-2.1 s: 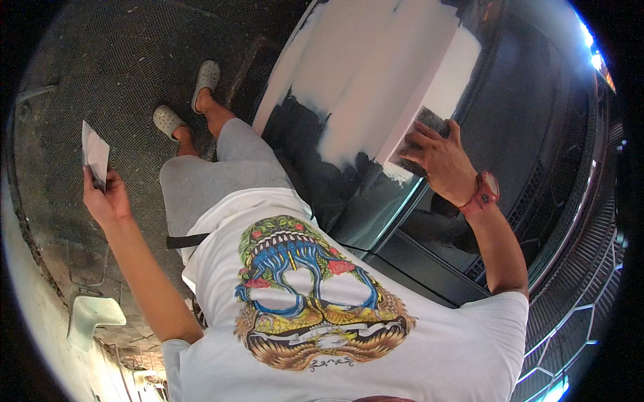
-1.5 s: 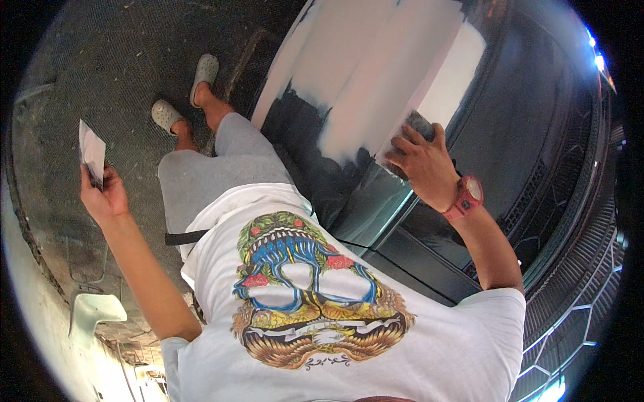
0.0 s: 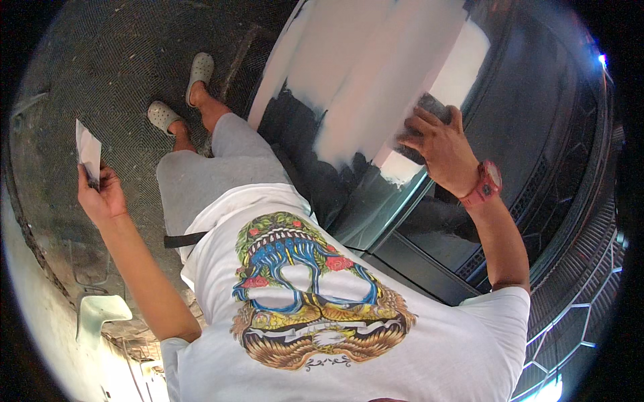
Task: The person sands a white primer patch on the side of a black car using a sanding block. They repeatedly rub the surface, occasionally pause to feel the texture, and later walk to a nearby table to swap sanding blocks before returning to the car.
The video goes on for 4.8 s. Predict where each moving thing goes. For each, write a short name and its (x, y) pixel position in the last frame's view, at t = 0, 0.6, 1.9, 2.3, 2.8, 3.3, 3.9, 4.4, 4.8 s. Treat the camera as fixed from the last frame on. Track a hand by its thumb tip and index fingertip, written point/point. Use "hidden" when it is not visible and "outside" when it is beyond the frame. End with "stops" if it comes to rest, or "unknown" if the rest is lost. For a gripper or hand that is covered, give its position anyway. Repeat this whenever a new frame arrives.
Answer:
metal plate with pink filler: (89, 155) (90, 146) (94, 127) (93, 126) (95, 123) (95, 122) (94, 115) stops
metal filler spreader: (421, 128) (445, 83) (461, 64) (457, 62) (456, 64) (486, 50) (466, 43) (465, 42) (475, 51)
left hand: (81, 169)/(86, 157) (81, 159)/(86, 149) (83, 143)/(89, 133) (83, 140)/(88, 131) (83, 137)/(89, 128) (85, 133)/(91, 125) (83, 127)/(89, 119) stops
right hand: (431, 147)/(405, 141) (459, 103)/(429, 94) (483, 86)/(452, 71) (475, 81)/(444, 69) (471, 85)/(441, 74) (500, 72)/(474, 54) (486, 61)/(457, 49) (481, 59)/(454, 49) (495, 67)/(471, 55)

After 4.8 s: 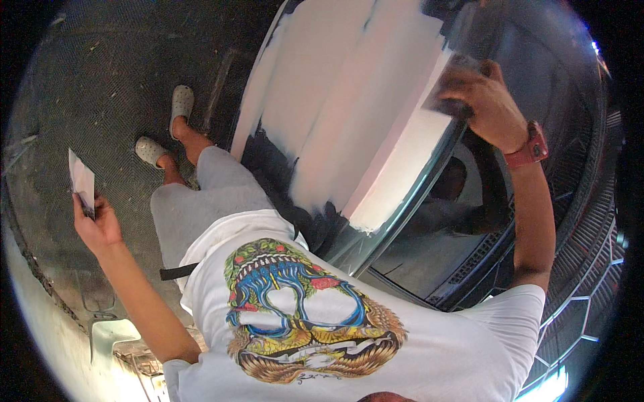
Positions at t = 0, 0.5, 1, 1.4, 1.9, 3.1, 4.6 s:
metal plate with pink filler: (82, 183) (83, 182) (160, 115) (152, 145) (133, 204) (77, 211) (73, 244)
metal filler spreader: (452, 85) (449, 49) (464, 91) (283, 203) (399, 79) (453, 26) (406, 143)
left hand: (74, 197)/(78, 186) (75, 195)/(79, 185) (123, 132)/(135, 118) (103, 167)/(116, 131) (97, 220)/(108, 177) (63, 233)/(68, 210) (62, 258)/(65, 246)
right hand: (475, 103)/(447, 92) (473, 65)/(444, 56) (481, 118)/(463, 79) (280, 247)/(228, 237) (407, 114)/(372, 75) (466, 11)/outside (417, 134)/(420, 105)

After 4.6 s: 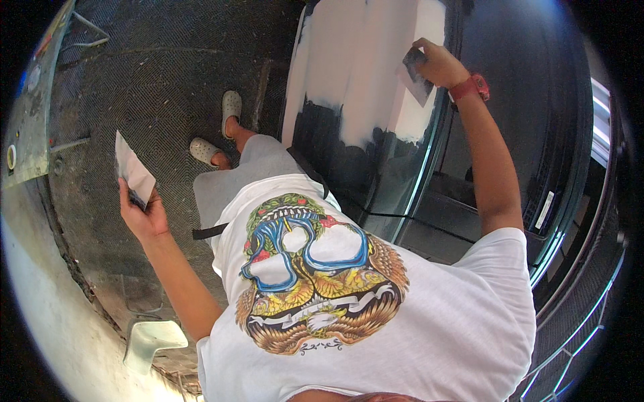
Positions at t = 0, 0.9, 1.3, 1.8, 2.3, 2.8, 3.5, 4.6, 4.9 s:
metal plate with pink filler: (134, 171) (142, 160) (205, 69) outside outside outside outside outside outside
metal filler spreader: (416, 76) (385, 124) (259, 115) outside outside outside outside (287, 22) (290, 10)
left hand: (119, 180)/(125, 173) (122, 171)/(132, 157) (180, 73)/(185, 55) outside outside outside outside outside outside
right hand: (419, 65)/(415, 46) (396, 118)/(398, 98) (281, 138)/(257, 101) (249, 18)/outside outside outside outside (292, 26)/(296, 33) (286, 8)/(294, 12)

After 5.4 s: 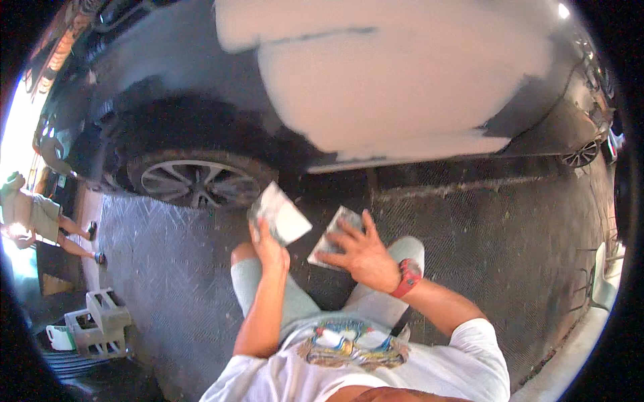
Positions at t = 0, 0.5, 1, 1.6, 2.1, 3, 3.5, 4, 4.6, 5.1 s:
metal plate with pink filler: (279, 214) (298, 209) (273, 231) (279, 239) (280, 239) (282, 241) (278, 240) (275, 239) (279, 237) (280, 237)
metal filler spreader: (338, 239) (361, 208) (394, 193) (304, 23) (303, 1) (286, 7) (284, 16) outside (289, 9) (278, 56)
left hand: (263, 217)/(260, 206) (281, 204)/(283, 193) (261, 227)/(265, 218) (266, 235)/(272, 228) stops
right hand: (347, 259)/(318, 253) (372, 230)/(343, 209) (395, 204)/(404, 176) (320, 50)/(271, 9) (323, 20)/outside (308, 28)/outside (312, 32)/(257, 4) (303, 21)/outside (324, 41)/(257, 2) (306, 77)/(250, 49)

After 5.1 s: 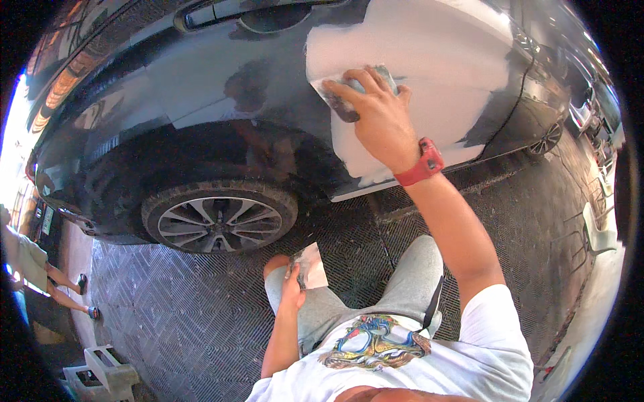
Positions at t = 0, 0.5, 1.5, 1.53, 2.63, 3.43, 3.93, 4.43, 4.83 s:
metal filler spreader: (352, 92) (354, 51) (375, 95) (395, 77) (404, 40) (436, 51) (429, 91) (424, 66) (460, 73)
right hand: (371, 109)/(331, 85) (357, 70)/(329, 39) (385, 109)/(361, 83) (394, 100)/(372, 72) (417, 61)/(397, 26) (442, 72)/(429, 37) (436, 108)/(421, 76) (430, 83)/(415, 53) (461, 93)/(452, 61)

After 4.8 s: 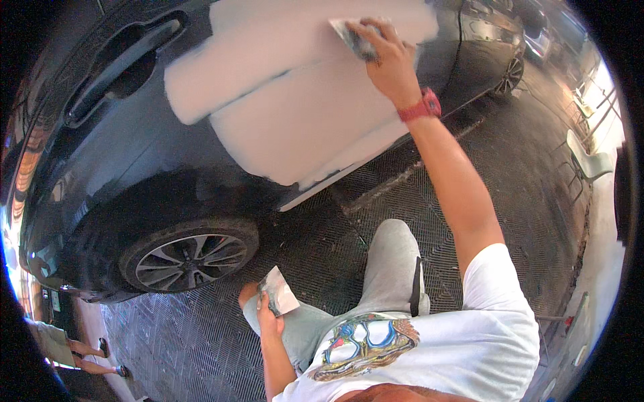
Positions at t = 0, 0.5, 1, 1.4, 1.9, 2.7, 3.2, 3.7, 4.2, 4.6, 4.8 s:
metal plate with pink filler: (278, 292) (277, 299) (277, 294) (277, 295) (277, 301) (282, 296) (306, 213) (297, 228) (305, 213) (260, 271) (274, 315)
metal filler spreader: (360, 38) (351, 52) (350, 20) (342, 70) (375, 22) (369, 30) (372, 182) (345, 253) (356, 206) (392, 137) (416, 36)
left hand: (263, 292)/(264, 285) (262, 300)/(263, 293) (264, 296)/(264, 288) (263, 297)/(263, 291) (262, 303)/(262, 296) (267, 294)/(265, 286) (291, 215)/(285, 206) (283, 229)/(282, 219) (296, 215)/(290, 210) (244, 276)/(244, 266) (260, 314)/(260, 306)
right hand: (371, 60)/(344, 28) (362, 66)/(338, 39) (366, 35)/(342, 2) (359, 84)/(329, 61) (387, 32)/(370, 3) (385, 44)/(365, 18) (396, 191)/(369, 168) (363, 264)/(331, 259) (373, 221)/(341, 215) (398, 151)/(394, 128) (426, 55)/(417, 25)

